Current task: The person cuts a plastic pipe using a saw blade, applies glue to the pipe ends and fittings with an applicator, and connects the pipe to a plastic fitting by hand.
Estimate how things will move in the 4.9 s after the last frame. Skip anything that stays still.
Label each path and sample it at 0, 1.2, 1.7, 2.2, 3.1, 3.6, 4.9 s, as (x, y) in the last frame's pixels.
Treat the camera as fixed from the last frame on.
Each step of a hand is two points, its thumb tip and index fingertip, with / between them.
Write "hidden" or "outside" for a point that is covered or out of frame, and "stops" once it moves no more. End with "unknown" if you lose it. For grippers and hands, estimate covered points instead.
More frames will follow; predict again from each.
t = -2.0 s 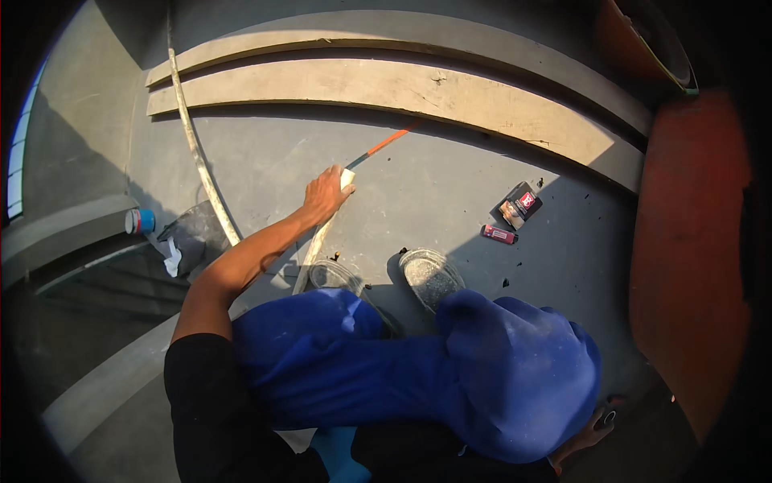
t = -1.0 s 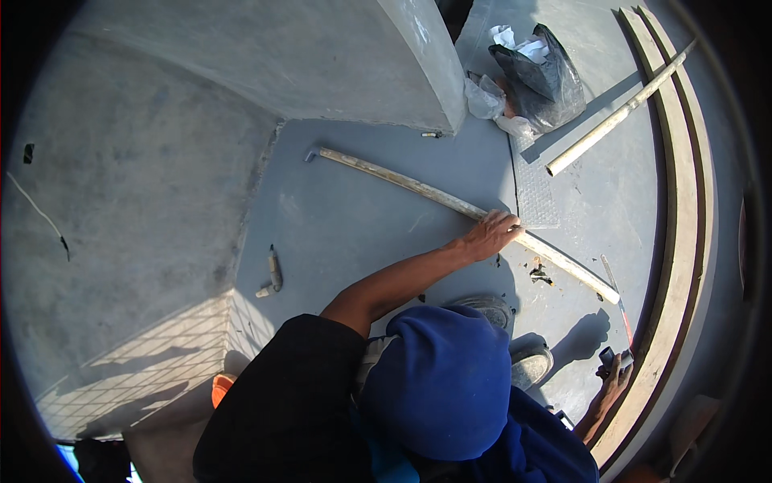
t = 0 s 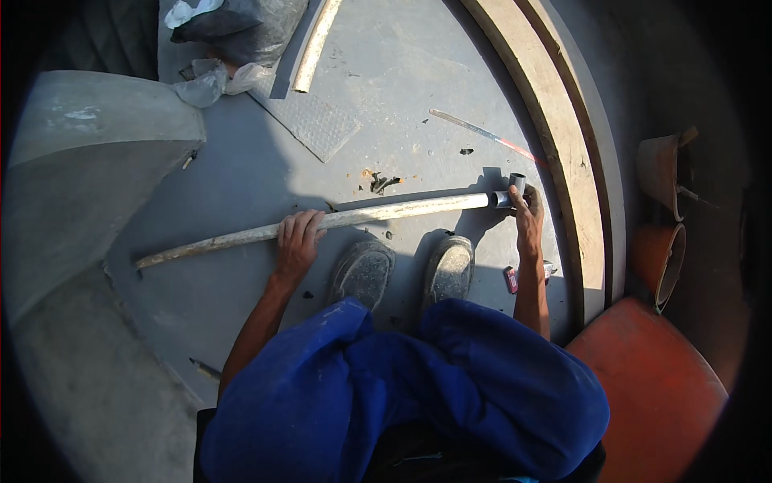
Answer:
long dirty white plastic pipe: (332, 220) (296, 228) (336, 224) (331, 223) (315, 224) (322, 219) (419, 188)
grey plastic elbow fitting: (511, 194) (510, 195) (501, 201) (500, 197) (490, 188) (500, 192) (513, 234)
black cigarette pack: (548, 270) (548, 270) (548, 270) (548, 270) (548, 270) (548, 270) (530, 324)
left hand: (322, 233)/(321, 213) (198, 244)/(191, 260) (187, 246)/(192, 254) (189, 246)/(186, 254) (187, 251)/(193, 261) (184, 248)/(185, 256) (410, 202)/(412, 182)
right hand: (513, 186)/(515, 186) (521, 190)/(525, 188) (501, 194)/(510, 195) (501, 193)/(510, 192) (494, 189)/(505, 189) (498, 193)/(507, 195) (513, 308)/(536, 315)

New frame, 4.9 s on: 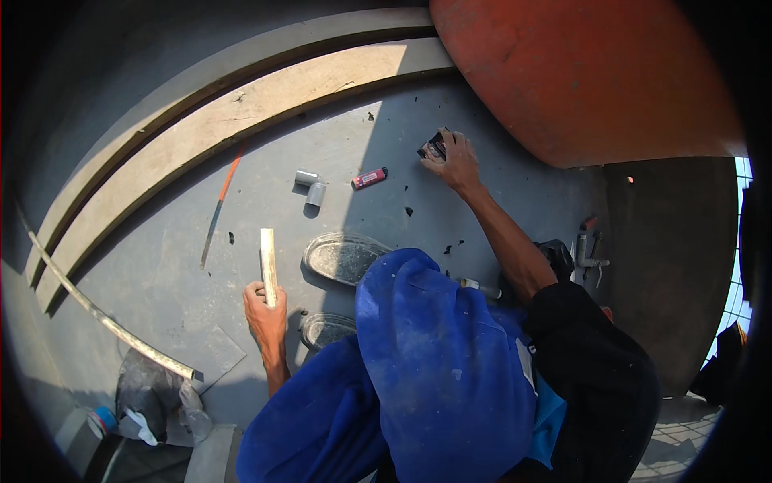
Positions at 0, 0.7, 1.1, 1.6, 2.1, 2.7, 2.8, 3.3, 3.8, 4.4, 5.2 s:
long dirty white plastic pipe: (270, 278) (308, 289) (328, 280) (309, 278) (320, 290) (335, 284) (339, 281) (340, 278) (337, 309) (337, 309) (343, 278)
black cigarette pack: (434, 149) (460, 175) (473, 177) stops
red lighter: (369, 178) (460, 163) (477, 176) stops
orange-labelled glue can: hidden (555, 325) (555, 325) (555, 325) (549, 340) (576, 227) (527, 205) (403, 191) (408, 188) stops
white glue cap with applicator brush: hidden hidden hidden (565, 324) (579, 292) (596, 243) (555, 217) (493, 200) (425, 186) (449, 183) (462, 186)
left hand: (279, 291)/(262, 288) (315, 305)/(297, 295) (333, 311)/(322, 292) (327, 306)/(320, 294) (339, 299)/(332, 300) (343, 297)/(328, 289) (347, 293)/(329, 284) (357, 270)/(326, 257) (426, 213)/(397, 186) (405, 260)/(379, 230) (354, 287)/(332, 282)
right hand: (416, 165)/(432, 133) (462, 173)/(464, 170) (485, 190)/(490, 182) (502, 318)/(506, 319) (547, 327)/(559, 328) (578, 246)/(595, 203) (540, 231)/(548, 177) (422, 213)/(400, 161) (423, 195)/(435, 174) (454, 196)/(449, 172) (465, 193)/(473, 175)

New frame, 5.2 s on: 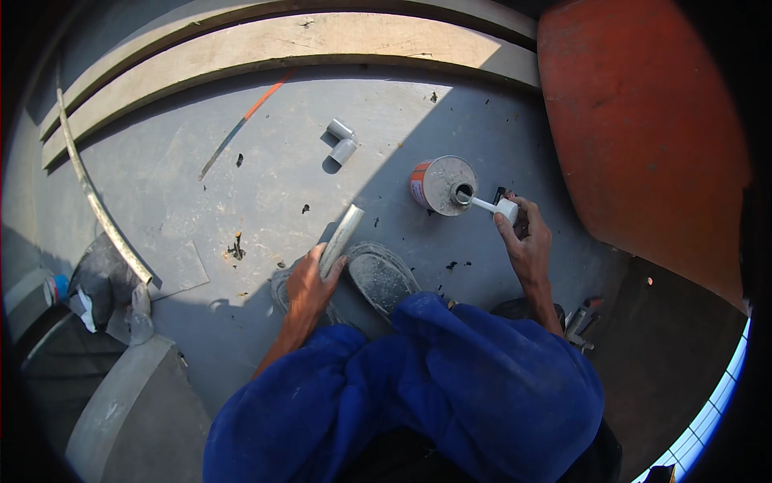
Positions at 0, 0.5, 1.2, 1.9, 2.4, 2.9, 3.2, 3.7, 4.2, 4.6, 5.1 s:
long dirty white plastic pipe: (333, 249) (325, 294) stops
grey plastic elbow fitting: (345, 140) (347, 136) (337, 159) (413, 177) (410, 186) (389, 185) (375, 183) (390, 183) (386, 218) (390, 203) (385, 197)
white glue cap with applicator brush: (498, 209) (501, 212) (499, 219) (506, 215) (477, 232) (483, 228) (478, 238) (499, 216) (495, 229) (491, 232) (491, 234)
left hand: (343, 260)/(323, 245) (327, 169)/(342, 144) (339, 174)/(338, 152) (410, 195)/(398, 168) (400, 200)/(405, 160) (384, 182)/(388, 167) (387, 178)/(371, 169) (386, 197)/(380, 156) (385, 198)/(395, 208) (386, 198)/(386, 187) (364, 204)/(387, 179)
right hand: (498, 217)/(513, 203) (508, 214)/(514, 206) (509, 216)/(501, 216) (509, 224)/(512, 205) (466, 253)/(483, 218) (455, 252)/(482, 213) (453, 251)/(475, 218) (465, 244)/(496, 207) (480, 250)/(476, 232) (469, 253)/(481, 212) (465, 248)/(476, 211)

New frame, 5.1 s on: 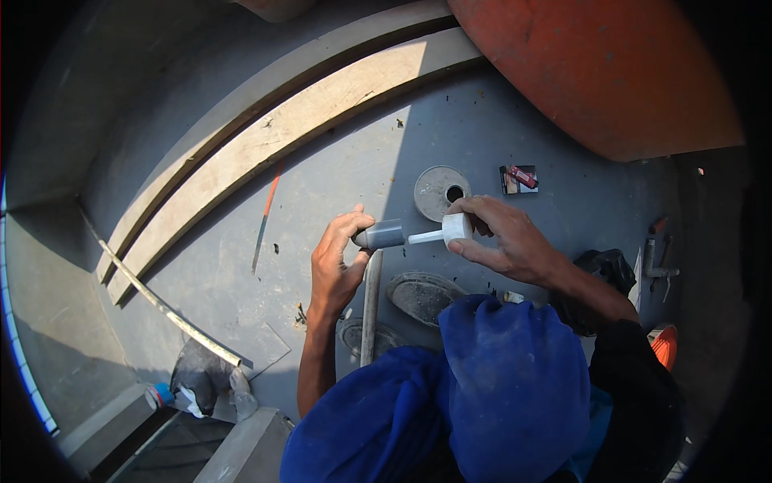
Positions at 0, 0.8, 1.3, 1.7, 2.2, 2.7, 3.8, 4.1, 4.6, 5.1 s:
grey plastic elbow fitting: (378, 235) (376, 233) (379, 251) (375, 267) (384, 251) (381, 241) (362, 242) (366, 226) (334, 229) (350, 226)
white glue cap with applicator brush: (446, 232) (439, 234) (444, 243) (440, 246) (442, 230) (448, 235) (459, 234) (455, 233) (482, 191) (457, 194)
left hand: (370, 247)/(372, 220) (371, 239)/(364, 223) (369, 240)/(384, 236) (368, 240)/(387, 260) (379, 248)/(380, 235) (373, 257)/(378, 240) (372, 253)/(350, 229) (369, 244)/(348, 217) (329, 227)/(326, 220) (350, 224)/(340, 215)
right hand: (454, 249)/(453, 210) (447, 251)/(450, 209) (460, 259)/(444, 221) (461, 265)/(438, 243) (458, 250)/(447, 214) (459, 233)/(457, 215) (472, 250)/(465, 207) (475, 226)/(463, 208) (490, 203)/(493, 174) (469, 211)/(446, 192)

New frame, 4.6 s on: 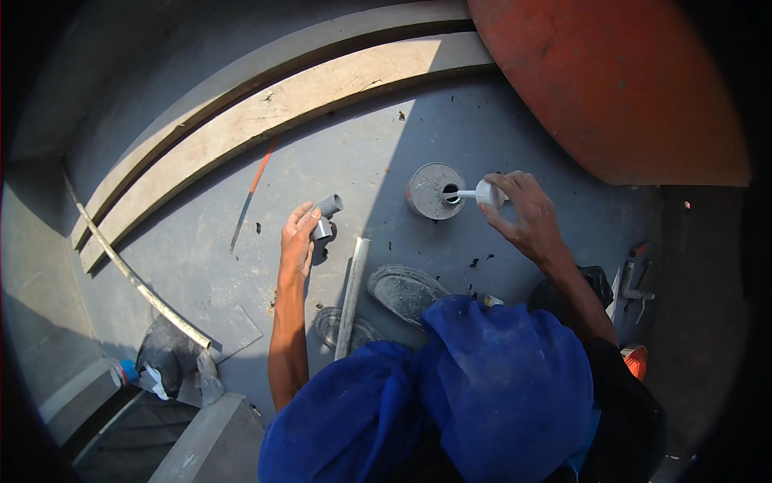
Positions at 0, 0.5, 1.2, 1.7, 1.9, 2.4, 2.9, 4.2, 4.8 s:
long dirty white plastic pipe: (350, 302) (350, 302) (350, 302) (348, 290) (342, 292) (334, 295) (333, 294) (318, 320) (315, 323)
grey plastic elbow fitting: (323, 214) (339, 212) stops
white glue cap with applicator brush: (481, 193) (453, 193) (466, 195) (489, 200) (427, 235) (416, 250) (408, 249) (395, 264) (396, 253)
left hand: (318, 211)/(314, 204) (338, 211)/(328, 201) (332, 249)/(327, 246) (355, 291)/(361, 288) (350, 294)/(356, 288) (345, 298)/(349, 288) (351, 296)/(341, 287) (306, 311)/(340, 312) (301, 311)/(340, 314)
right hand: (488, 205)/(494, 178) (462, 212)/(443, 190) (475, 211)/(467, 184) (500, 209)/(503, 187) (446, 248)/(446, 216) (429, 267)/(426, 248) (424, 267)/(411, 247) (409, 279)/(409, 274) (410, 271)/(409, 264)

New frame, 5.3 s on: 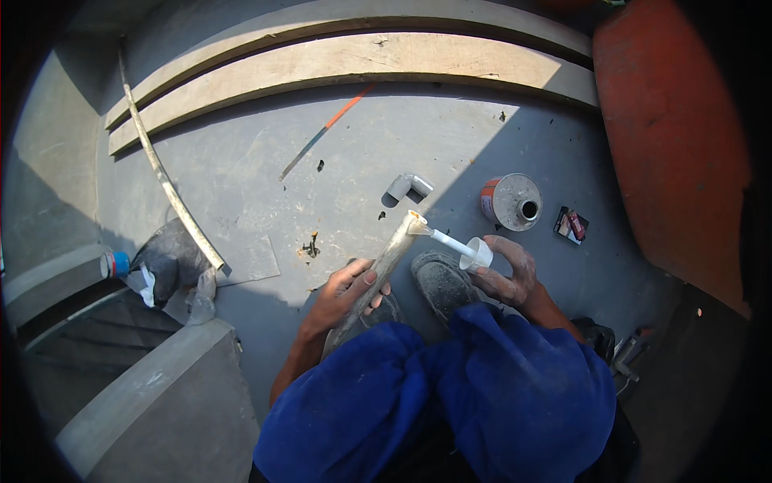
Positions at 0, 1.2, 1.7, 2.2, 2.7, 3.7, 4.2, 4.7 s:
long dirty white plastic pipe: (374, 280) (376, 273) (361, 264) (353, 276) (347, 283) (392, 273) (401, 278) (398, 282)
white glue cap with applicator brush: (466, 250) (421, 228) (450, 240) (446, 248) (454, 253) (542, 218) (521, 208) (510, 224)
left hand: (372, 271)/(387, 270) (393, 265)/(372, 255) (376, 269)/(360, 260) (356, 283)/(353, 272) (338, 282)/(355, 276) (391, 285)/(387, 278) (411, 286)/(403, 274) (416, 278)/(408, 266)
right hand: (474, 273)/(485, 271) (472, 241)/(429, 235) (463, 258)/(470, 255) (448, 263)/(458, 261) (457, 269)/(467, 270) (549, 239)/(542, 215) (524, 214)/(509, 193) (421, 188)/(406, 172)

